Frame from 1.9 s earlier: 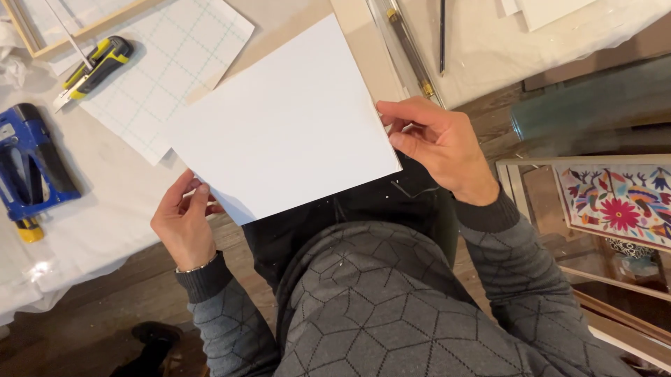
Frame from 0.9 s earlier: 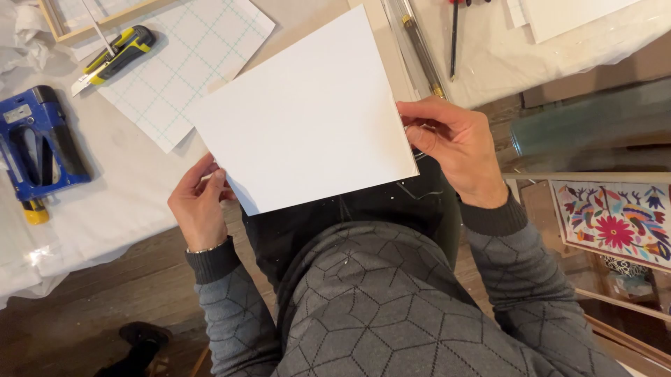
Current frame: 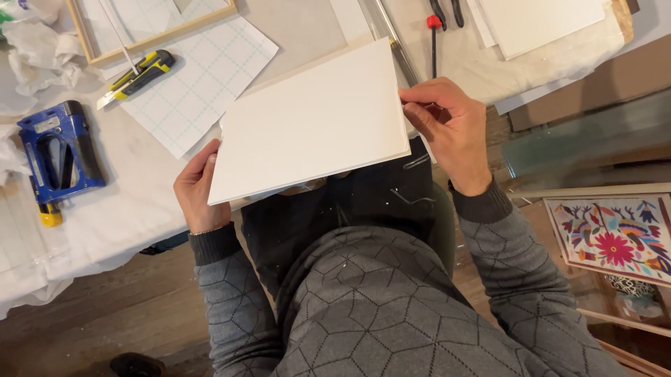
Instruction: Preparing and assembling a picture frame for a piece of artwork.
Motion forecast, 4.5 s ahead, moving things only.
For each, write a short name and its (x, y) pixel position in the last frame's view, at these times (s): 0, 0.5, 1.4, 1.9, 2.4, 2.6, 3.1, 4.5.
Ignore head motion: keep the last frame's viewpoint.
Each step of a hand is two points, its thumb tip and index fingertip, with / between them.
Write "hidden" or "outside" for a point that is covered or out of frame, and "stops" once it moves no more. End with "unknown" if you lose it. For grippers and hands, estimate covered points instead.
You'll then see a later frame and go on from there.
white-backed artwork board with black, pink and orange front: (312, 120) (310, 125) (301, 122) (307, 119) (313, 123) (329, 116) (317, 118) (332, 115)
left hand: (213, 156)/(215, 142) (210, 156)/(216, 145) (205, 157)/(215, 157) (209, 157)/(222, 157) (215, 159)/(220, 154) (213, 166)/(211, 157) (218, 170)/(217, 157) (241, 175)/(226, 151)
right hand: (404, 106)/(403, 91) (408, 106)/(404, 91) (413, 104)/(408, 90) (409, 101)/(405, 87) (413, 101)/(408, 86) (419, 93)/(422, 84) (426, 83)/(424, 80) (433, 119)/(439, 102)

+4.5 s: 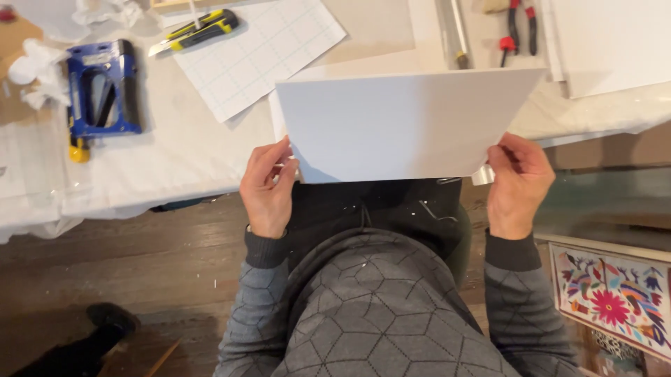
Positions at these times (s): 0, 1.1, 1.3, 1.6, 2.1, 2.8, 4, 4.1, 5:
white-backed artwork board with black, pink and orange front: (401, 126) (378, 95) (377, 94) (377, 93) (372, 81) stops
yellow and black utility knife: (197, 31) (197, 31) (197, 31) (197, 31) (197, 31) (197, 31) (284, 86) (360, 120) (443, 51)
left hand: (294, 163)/(287, 136) (327, 35)/(329, 21) (331, 34)/(331, 16) (327, 33)/(328, 14) (327, 36)/(331, 24) (343, 78)/(333, 48) (271, 97)/(276, 82) (354, 128)/(356, 121) (401, 139)/(392, 55)
right hand: (493, 150)/(504, 135) (388, 191)/(379, 195) (387, 186)/(376, 188) (385, 184)/(373, 184) (381, 198)/(371, 198) (467, 90)/(472, 81) (447, 145)/(437, 137) (436, 146)/(414, 140) (432, 71)/(450, 37)

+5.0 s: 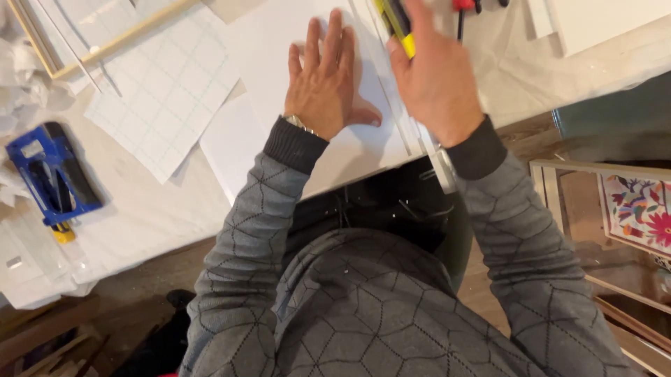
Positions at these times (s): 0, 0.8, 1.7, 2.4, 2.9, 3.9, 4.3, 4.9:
yellow and black utility knife: (396, 21) (381, 22) (417, 15) (375, 10) (367, 10) (367, 11) (379, 40) (408, 109)
left hand: (376, 129)/(343, 28) (375, 121)/(344, 21) (368, 118)/(362, 107) (372, 121)/(349, 29) (372, 117)/(348, 28) (368, 121)/(345, 26) (370, 117)/(344, 23) (371, 114)/(346, 23)
right hand: (390, 49)/outside (379, 40)/outside (412, 30)/outside (378, 38)/outside (370, 35)/outside (369, 34)/outside (386, 68)/(386, 21) (414, 139)/(415, 95)

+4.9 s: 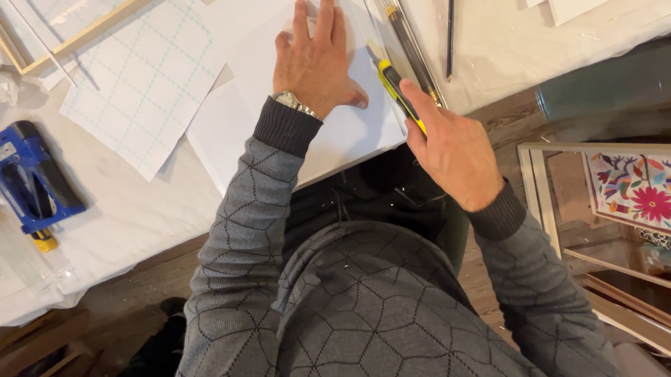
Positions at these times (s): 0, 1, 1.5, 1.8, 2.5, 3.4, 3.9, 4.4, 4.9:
yellow and black utility knife: (401, 92) (437, 179) (438, 180) (438, 182) (441, 112) (374, 17) (370, 25) (370, 28) (391, 72)
right hand: (408, 124)/(407, 78) (446, 208)/(447, 167) (445, 213)/(448, 172) (446, 215)/(448, 175) (442, 147)/(457, 103) (377, 40)/outside (377, 51)/(380, 3) (376, 56)/(380, 6) (398, 100)/(399, 55)

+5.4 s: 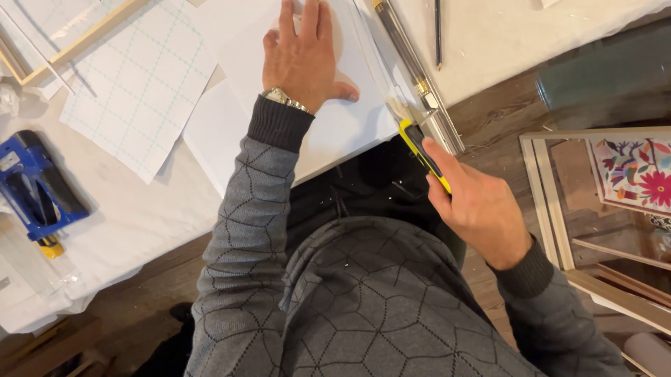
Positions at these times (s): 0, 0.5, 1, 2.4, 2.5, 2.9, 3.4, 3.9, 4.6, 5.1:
white-backed artwork board with black, pink and orange front: (298, 73) (298, 73) (298, 73) (314, 72) (316, 70) (322, 77) (284, 102) (277, 101) stops
yellow and black utility knife: (423, 153) (434, 170) (487, 151) (424, 158) (403, 152) (400, 151) (408, 66) (417, 31) (364, 42) (356, 43)
left hand: (355, 99)/(319, 5) (354, 97)/(318, 2) (376, 102)/(369, 45) (309, 3)/outside outside outside (197, 126)/(179, 122) (232, 130)/(209, 115) (366, 132)/(335, 51) (366, 132)/(333, 50)
right hand: (429, 180)/(428, 138) (443, 201)/(441, 160) (486, 187)/(484, 164) (403, 180)/(392, 187) (382, 177)/(368, 176) (379, 183)/(368, 184) (384, 103)/(380, 74) (393, 78)/(392, 61) (366, 74)/(367, 24) (358, 70)/(356, 23)

